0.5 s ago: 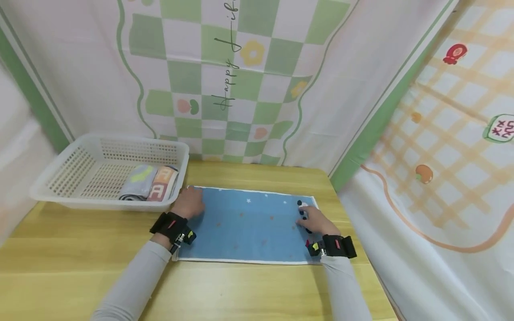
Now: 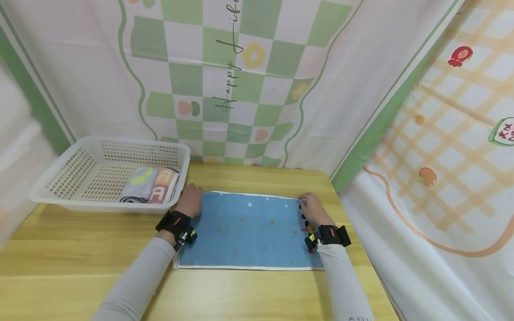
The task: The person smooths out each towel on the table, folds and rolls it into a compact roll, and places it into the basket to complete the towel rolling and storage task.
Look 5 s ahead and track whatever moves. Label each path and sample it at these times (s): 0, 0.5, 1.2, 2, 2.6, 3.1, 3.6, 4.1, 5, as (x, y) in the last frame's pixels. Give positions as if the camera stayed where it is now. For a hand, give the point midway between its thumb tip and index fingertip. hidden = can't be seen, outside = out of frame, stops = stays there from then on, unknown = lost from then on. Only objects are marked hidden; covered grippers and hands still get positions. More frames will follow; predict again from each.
blue patterned towel: (251, 231) (251, 231) (254, 232) (258, 220) (255, 226) (255, 226) (255, 226) (255, 227) (264, 228)
left hand: (206, 197) (209, 199) (211, 192) (207, 204) (192, 230) (208, 232) (209, 239) (212, 232) (227, 232)
right hand: (308, 203) (307, 205) (319, 206) (326, 208) (328, 239) (317, 231) (320, 232) (334, 235) (343, 209)

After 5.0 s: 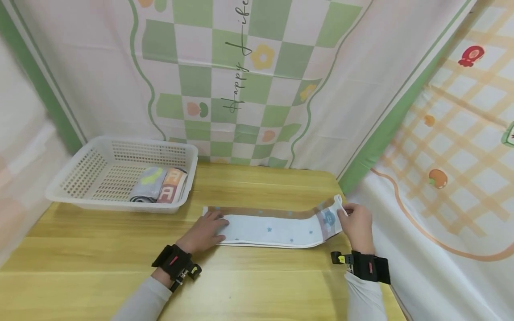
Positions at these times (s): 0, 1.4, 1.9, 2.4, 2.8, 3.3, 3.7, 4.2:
blue patterned towel: (271, 228) (271, 223) (251, 223) (246, 228) (248, 229) (245, 227) (243, 223) (240, 221)
left hand: (234, 232) (258, 217) (246, 213) (222, 226) (231, 231) (229, 219) (240, 224) (241, 214)
right hand: (350, 210) (251, 218) (265, 213) (273, 226) (273, 228) (270, 237) (265, 246) (258, 256)

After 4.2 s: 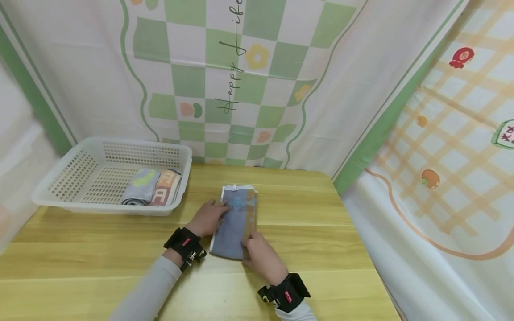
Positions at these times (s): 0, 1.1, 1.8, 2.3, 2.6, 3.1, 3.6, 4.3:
blue patterned towel: (235, 223) (233, 215) (230, 220) (230, 218) (230, 224) (226, 222) (226, 237) (226, 235)
left hand: (236, 216) (234, 238) (237, 238) (236, 235) (235, 235) (233, 226) (234, 235) (233, 231)
right hand: (253, 258) (250, 241) (245, 235) (243, 231) (241, 236) (241, 235) (237, 241) (233, 230)

